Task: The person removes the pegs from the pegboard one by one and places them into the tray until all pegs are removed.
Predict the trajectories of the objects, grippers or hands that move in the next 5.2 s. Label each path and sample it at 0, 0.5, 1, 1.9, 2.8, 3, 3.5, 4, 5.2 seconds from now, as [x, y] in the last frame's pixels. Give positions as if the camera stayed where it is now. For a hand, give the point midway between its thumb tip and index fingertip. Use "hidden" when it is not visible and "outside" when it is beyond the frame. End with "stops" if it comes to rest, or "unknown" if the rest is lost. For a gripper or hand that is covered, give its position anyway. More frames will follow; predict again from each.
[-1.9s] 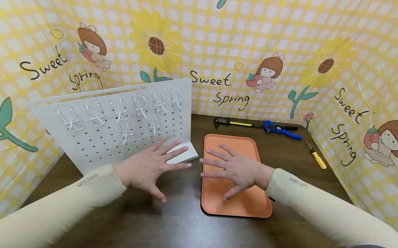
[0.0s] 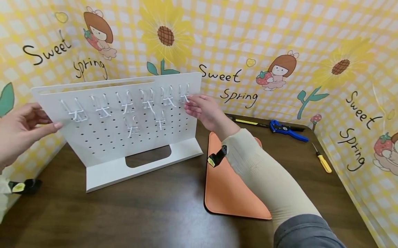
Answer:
white pegboard hook: [185, 97] [184, 97] [201, 104] [221, 136] stops
right hand: [181, 98] [178, 100] [195, 111] [214, 140] [212, 142] [207, 136] [177, 108] [166, 104] [173, 112]

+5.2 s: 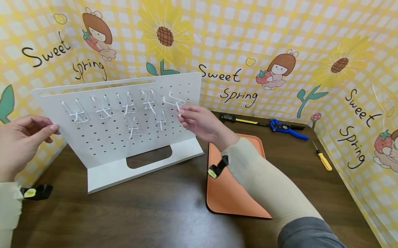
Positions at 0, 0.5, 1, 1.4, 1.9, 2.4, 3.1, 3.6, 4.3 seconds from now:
white pegboard hook: [175, 102] [226, 121] [233, 132] [230, 135] [228, 137] [228, 137] hidden hidden [228, 138]
right hand: [173, 112] [220, 128] [227, 138] [224, 141] [222, 142] [221, 144] [189, 122] [162, 109] [146, 111]

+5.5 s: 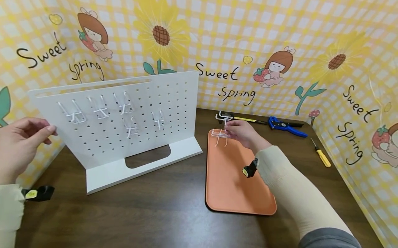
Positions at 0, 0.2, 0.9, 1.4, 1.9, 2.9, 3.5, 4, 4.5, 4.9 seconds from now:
white pegboard hook: [225, 118] [234, 124] [236, 134] [235, 136] [235, 136] hidden [235, 136] stops
white pegboard hook: [124, 105] [124, 105] [124, 105] [124, 105] [124, 105] [124, 105] [124, 105] [124, 106] [131, 104] [173, 104]
right hand: [218, 126] [227, 131] [229, 140] [227, 142] [228, 143] [161, 112] [124, 110] [114, 112] [124, 116] [163, 115]

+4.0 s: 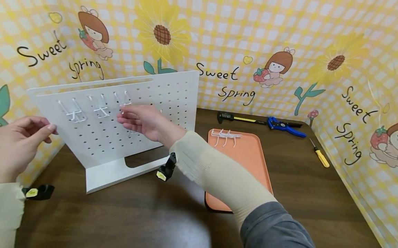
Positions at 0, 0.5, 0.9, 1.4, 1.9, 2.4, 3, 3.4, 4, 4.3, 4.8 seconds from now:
white pegboard hook: [124, 105] [131, 103] [174, 104] [205, 113] [242, 124] [248, 131] [243, 135] [243, 135] stops
right hand: [115, 111] [124, 115] [163, 115] [196, 123] [232, 132] [240, 139] [236, 140] [235, 141] [236, 142] [230, 133] [167, 119]

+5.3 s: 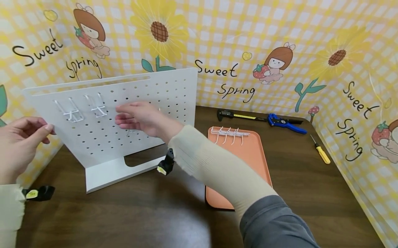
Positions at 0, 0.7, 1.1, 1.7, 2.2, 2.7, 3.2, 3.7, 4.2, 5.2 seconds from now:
white pegboard hook: [98, 108] [98, 109] [152, 110] [221, 133] [222, 146] [219, 148] [217, 150] stops
right hand: [111, 111] [95, 120] [151, 123] [215, 141] [215, 155] [212, 156] [209, 160] [166, 134] [97, 120] [70, 132]

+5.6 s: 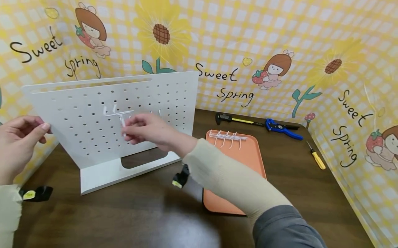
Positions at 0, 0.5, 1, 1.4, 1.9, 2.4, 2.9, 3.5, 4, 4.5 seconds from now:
white pegboard hook: [119, 114] [192, 123] [223, 138] [229, 149] [226, 154] stops
right hand: [118, 130] [186, 136] [215, 147] [221, 158] [218, 161] [216, 162] [214, 158] [165, 135] [152, 129] [150, 130]

